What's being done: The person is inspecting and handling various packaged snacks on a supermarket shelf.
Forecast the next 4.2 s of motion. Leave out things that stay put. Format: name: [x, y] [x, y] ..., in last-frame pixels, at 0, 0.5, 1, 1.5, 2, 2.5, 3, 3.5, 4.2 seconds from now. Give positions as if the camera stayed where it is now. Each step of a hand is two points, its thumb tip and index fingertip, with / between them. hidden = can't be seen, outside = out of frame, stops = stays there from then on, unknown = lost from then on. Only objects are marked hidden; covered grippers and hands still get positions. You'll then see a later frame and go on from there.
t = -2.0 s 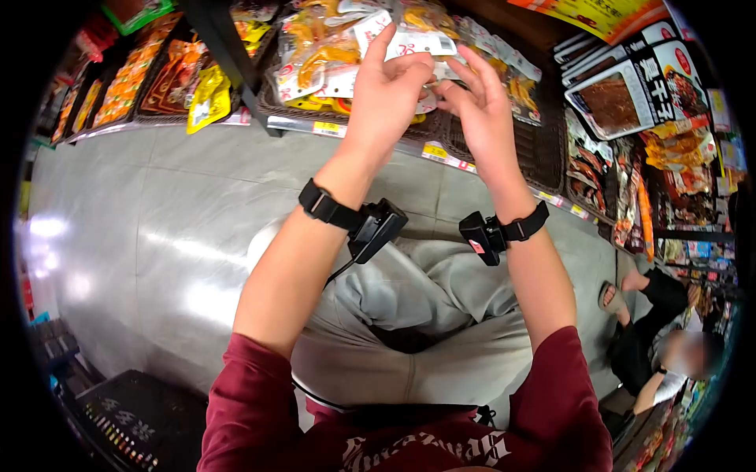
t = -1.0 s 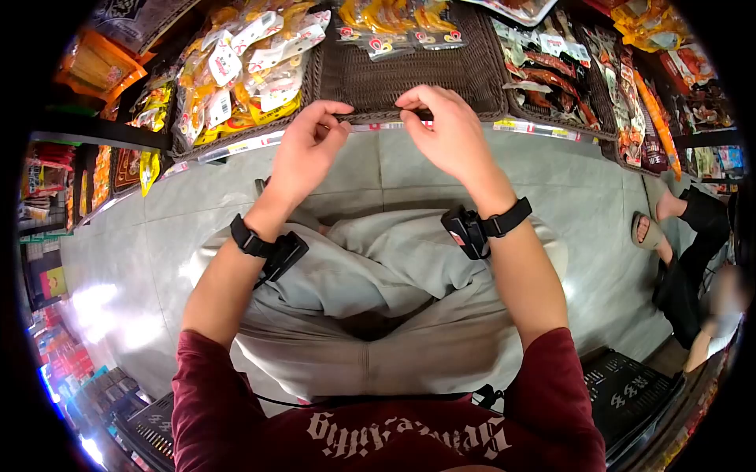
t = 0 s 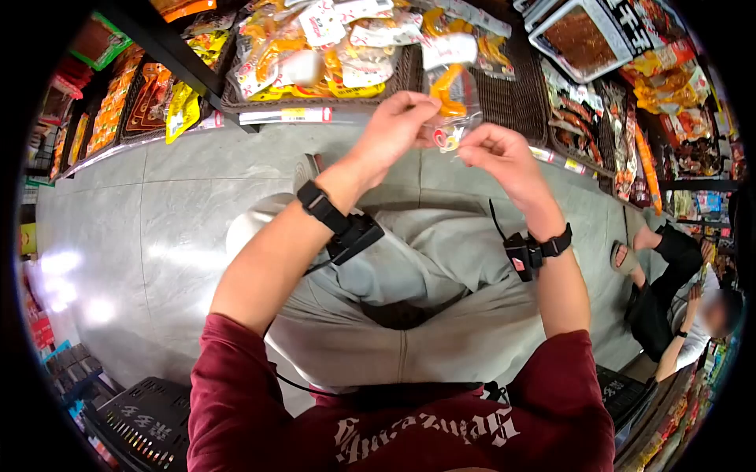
clear packet with yellow chicken foot: [449, 92] [433, 102] [442, 141] [465, 148] [455, 143] [470, 154] [458, 141] [458, 150] [460, 148]
left hand: [441, 103]/[440, 111] [449, 138]/[439, 129] [459, 198]/[464, 176] [464, 187]/[456, 178] [450, 159]/[443, 146] [453, 153]/[477, 146] [440, 154]/[450, 144] [457, 167]/[453, 151] [466, 178]/[464, 145]
right hand: [468, 148]/[464, 144] [479, 153]/[472, 147] [459, 172]/[454, 149] [481, 157]/[477, 138] [474, 164]/[473, 144] [512, 153]/[490, 140] [467, 167]/[483, 138] [469, 170]/[470, 156] [478, 158]/[465, 150]

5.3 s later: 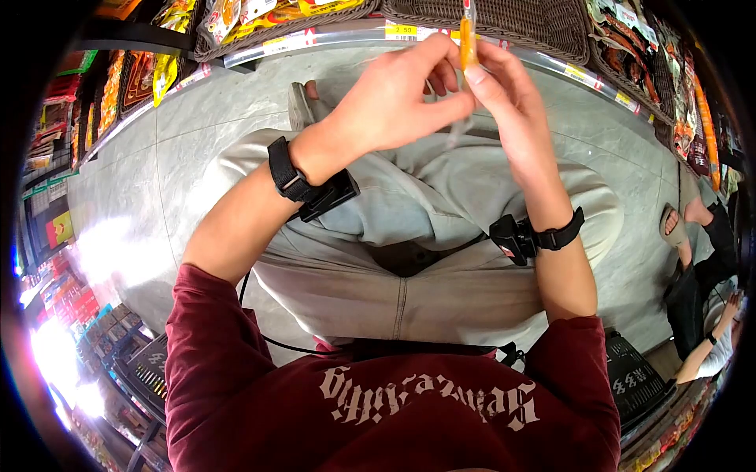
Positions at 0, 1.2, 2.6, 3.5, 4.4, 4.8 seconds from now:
clear packet with yellow chicken foot: [468, 53] [494, 63] [471, 50] [480, 65] [482, 61] [484, 59]
left hand: [463, 96]/[450, 71] [471, 104]/[451, 84] [460, 81]/[435, 77] [460, 82]/[442, 82] stops
right hand: [465, 74]/[469, 45] [498, 57]/[474, 49] [482, 64]/[492, 46] [501, 60]/[470, 60] [507, 57]/[482, 50] [496, 61]/[493, 47]

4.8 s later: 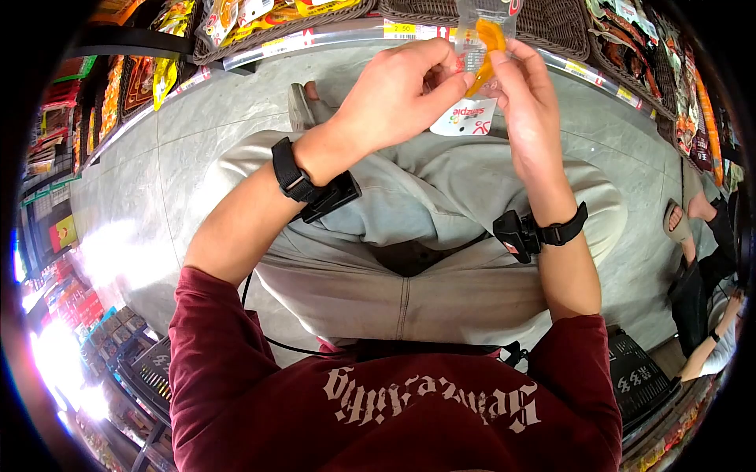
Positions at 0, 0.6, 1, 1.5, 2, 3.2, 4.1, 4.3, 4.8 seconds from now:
clear packet with yellow chicken foot: [483, 57] [466, 40] [485, 52] [477, 58] [456, 18] outside stops
black-edged packet with red chicken foot: hidden hidden hidden hidden hidden hidden [631, 61] [615, 54] [439, 19]
left hand: [464, 86]/[445, 82] [466, 94]/[468, 78] [465, 85]/[458, 66] [469, 112]/[460, 94] [455, 64]/[445, 56] outside [445, 93]/[447, 90] [461, 98]/[460, 92] [401, 14]/[436, 22]
right hand: [496, 58]/[492, 44] [471, 66]/[455, 49] [494, 56]/[474, 48] [489, 59]/[474, 55] [470, 78]/[469, 58] outside [613, 60]/[609, 44] [616, 59]/[610, 49] [456, 86]/[432, 76]

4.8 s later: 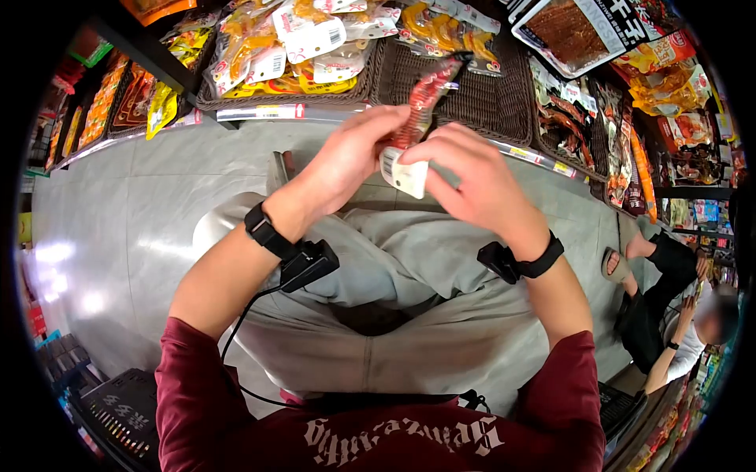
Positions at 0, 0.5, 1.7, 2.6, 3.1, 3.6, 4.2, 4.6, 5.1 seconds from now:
black-edged packet with red chicken foot: [422, 116] [420, 134] [440, 141] [437, 124] [462, 134] [456, 124] [439, 98] [435, 91] [435, 91]
left hand: [395, 108]/[417, 116] [430, 148]/[430, 136] [422, 144]/[412, 131] [425, 151]/[414, 150] [420, 145]/[417, 132] [424, 152]/[418, 131] [420, 127]/[413, 87] [457, 145]/[463, 135] [546, 116]/[546, 121]
right hand: [427, 172]/[411, 163] [461, 156]/[453, 144] [447, 152]/[429, 149] [444, 146]/[433, 147] [442, 153]/[438, 143] [461, 131]/[456, 127] [476, 125]/[462, 119] [541, 106]/[538, 99] [537, 114]/[532, 107]

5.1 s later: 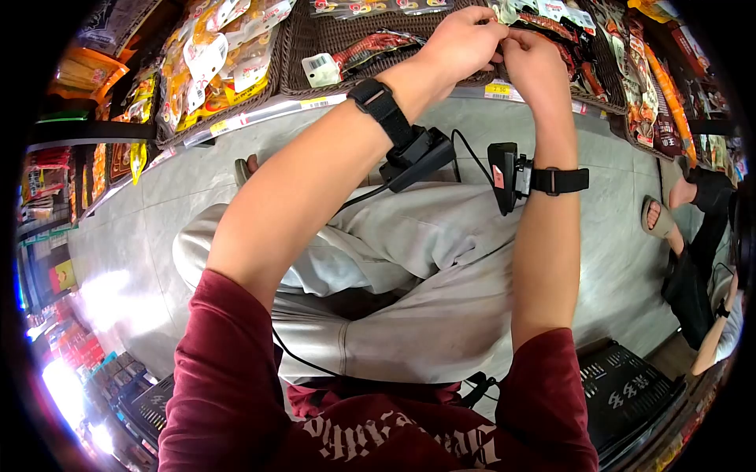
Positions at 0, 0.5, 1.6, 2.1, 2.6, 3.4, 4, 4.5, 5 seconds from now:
black-edged packet with red chicken foot: [541, 25] [435, 55] [313, 111] [338, 104] [337, 112] [307, 117] [342, 92] [350, 89] [363, 83]
left hand: [497, 35]/[504, 42] [402, 49]/[404, 45] [273, 107]/[276, 93] [309, 130]/[302, 99] [343, 167]/[338, 149] [354, 157]/[358, 143] [323, 145]/[318, 97] [354, 186]/[333, 88] [348, 162]/[325, 87]
right hand: [505, 40]/[502, 34] [427, 77]/[420, 62] [368, 108]/[376, 94] [367, 124]/[386, 58] [370, 119]/[414, 34] [338, 139]/[339, 114] [361, 104]/[376, 89] [364, 119]/[349, 93] [359, 122]/[352, 103]

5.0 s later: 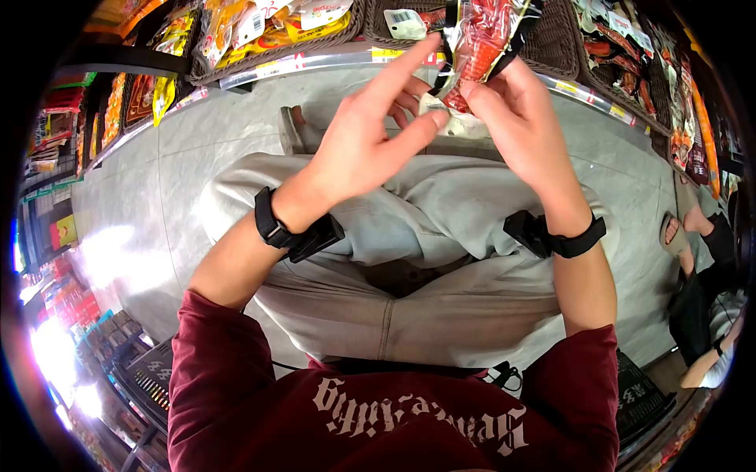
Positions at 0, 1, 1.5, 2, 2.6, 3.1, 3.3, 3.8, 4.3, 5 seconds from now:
black-edged packet with red chicken foot: [480, 50] [447, 50] [451, 50] [445, 58] [409, 65] [407, 47] [419, 37] [418, 13] stops
black-edged packet with red chicken foot: hidden hidden hidden hidden hidden hidden hidden [625, 65] [613, 55] [615, 37]
left hand: [441, 126]/[429, 42] [430, 111]/[418, 89] [428, 107]/[421, 84] [442, 129]/[449, 104] [438, 128]/[434, 88] [421, 99]/[411, 75] [403, 79]/[395, 41] [417, 102]/[414, 39] [424, 121]/[441, 89] [425, 124]/[439, 97]
right hand: [459, 88]/[451, 67] [451, 86]/[456, 57] [457, 69]/[452, 67] [454, 70]/[448, 86] [439, 80]/[448, 88] [436, 89]/[440, 73] [439, 86]/[444, 68] [532, 37]/[527, 24] [584, 54]/[587, 51] [634, 57]/[632, 50]

